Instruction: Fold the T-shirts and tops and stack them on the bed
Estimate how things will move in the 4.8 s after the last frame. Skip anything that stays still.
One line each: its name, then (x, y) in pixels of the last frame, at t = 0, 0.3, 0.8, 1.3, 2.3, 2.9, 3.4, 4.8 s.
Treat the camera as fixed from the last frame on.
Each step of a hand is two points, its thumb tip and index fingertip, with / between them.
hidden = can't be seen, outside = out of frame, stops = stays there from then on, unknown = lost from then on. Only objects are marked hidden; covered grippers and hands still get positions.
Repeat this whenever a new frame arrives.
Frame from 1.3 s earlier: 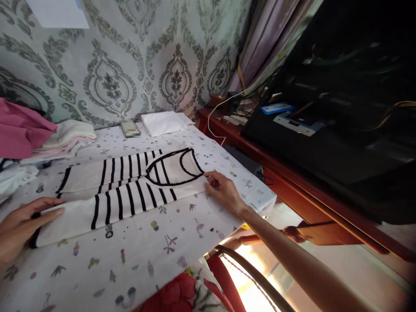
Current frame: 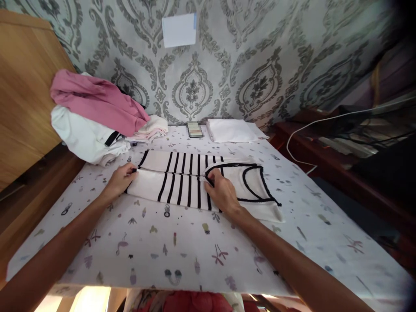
left hand: (139, 172)/(136, 173) (139, 172)/(138, 172) (160, 177)/(161, 164) (144, 171)/(144, 169) (150, 176)/(150, 163) (137, 165)/(137, 165) (143, 156)/(141, 161) (161, 147)/(159, 142)
right hand: (208, 182)/(208, 179) (208, 181)/(206, 175) (191, 181)/(190, 168) (202, 177)/(197, 171) (205, 177)/(198, 173) (205, 177)/(198, 173) (191, 180)/(186, 172) (148, 189)/(147, 184)

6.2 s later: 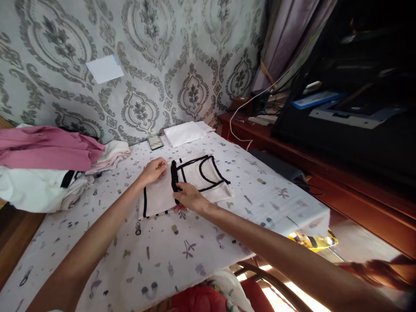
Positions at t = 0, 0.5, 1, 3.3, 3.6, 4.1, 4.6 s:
white top with black stripes: (184, 184) (178, 186) (177, 186) (204, 175) (205, 177) stops
left hand: (165, 166)/(167, 167) (177, 195)/(174, 179) (174, 192)/(179, 187) (211, 169)/(201, 159) (213, 175)/(206, 164) (234, 202)/(226, 181) (192, 190)/(183, 178)
right hand: (172, 195)/(172, 184) (176, 183)/(174, 178) (168, 165)/(169, 164) unknown

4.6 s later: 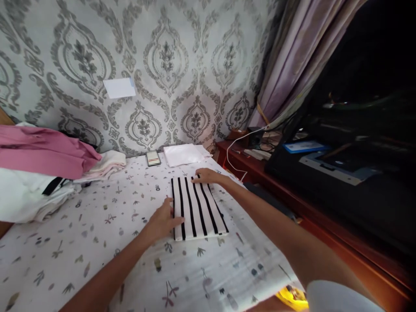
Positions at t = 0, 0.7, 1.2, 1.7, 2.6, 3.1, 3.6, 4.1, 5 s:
white top with black stripes: (196, 207) (182, 183) (182, 163) (181, 151) stops
cream sleeveless blouse: (111, 159) (111, 159) (111, 159) (111, 159) (111, 159) (111, 159) (114, 157) (112, 165) (101, 196)
left hand: (181, 217)/(175, 202) (165, 177)/(161, 172) unknown
right hand: (192, 182)/(194, 178) (199, 170)/(199, 168) unknown

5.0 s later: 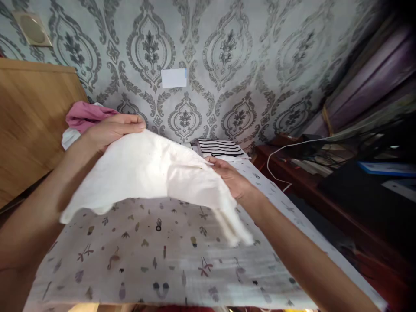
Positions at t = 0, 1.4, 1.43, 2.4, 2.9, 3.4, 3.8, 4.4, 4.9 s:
cream sleeveless blouse: (159, 173) (181, 189) (181, 190) (185, 211) (183, 224) (187, 224) (193, 226) (185, 210) (186, 214)
left hand: (147, 127)/(142, 130) (137, 158)/(140, 150) (140, 161)/(144, 154) (152, 248)/(154, 253) (145, 185)/(147, 181) (143, 185)/(142, 176) (176, 192)/(179, 185) (177, 175)/(176, 167) (163, 170)/(163, 161)
right hand: (204, 167)/(202, 165) (232, 163)/(229, 161) (229, 165)/(226, 162) (248, 265)/(240, 267) (196, 206)/(190, 196) (212, 180)/(212, 178) (215, 180)/(214, 179) (197, 174)/(196, 166) (223, 171)/(220, 167)

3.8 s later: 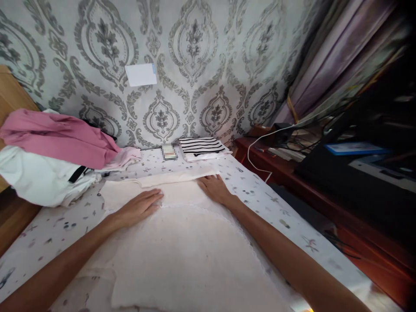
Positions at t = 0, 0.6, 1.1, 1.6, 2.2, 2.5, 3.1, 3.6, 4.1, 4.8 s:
cream sleeveless blouse: (182, 238) (173, 220) (173, 224) (166, 225) (164, 221) (157, 222) (171, 226) (171, 223) (169, 229) (167, 226)
left hand: (157, 204)/(162, 194) (159, 183)/(158, 173) (142, 179)/(141, 169) (154, 245)/(161, 222) (161, 258)/(172, 232) (203, 296)/(215, 271) outside/(223, 275) (123, 255)/(132, 227) (104, 260)/(113, 254) (122, 195)/(121, 186)
right hand: (199, 181)/(199, 180) (180, 177)/(179, 169) (206, 170)/(203, 166) (218, 227)/(221, 219) (238, 234)/(238, 220) (256, 273)/(255, 248) (220, 288)/(212, 252) unknown

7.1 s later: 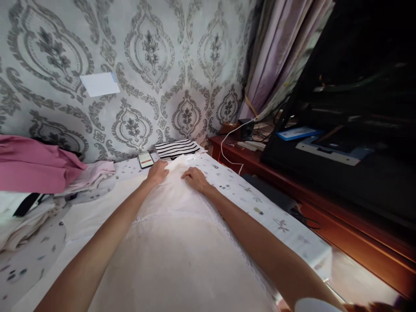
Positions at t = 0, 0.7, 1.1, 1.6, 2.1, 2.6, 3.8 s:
cream sleeveless blouse: (159, 234) (157, 248) (164, 250) (157, 247) (156, 251) (164, 242) (165, 240)
left hand: (166, 170)/(168, 169) (169, 190)/(173, 189) (170, 196)/(169, 193) (108, 195)/(115, 189) (106, 191)/(116, 184) (148, 191)/(144, 182) (153, 184)/(150, 178)
right hand: (187, 176)/(182, 179) (198, 177)/(194, 181) (188, 171)/(184, 170) (172, 197)/(169, 189) (170, 193)/(169, 190) (157, 188)/(162, 179) (182, 184)/(182, 175)

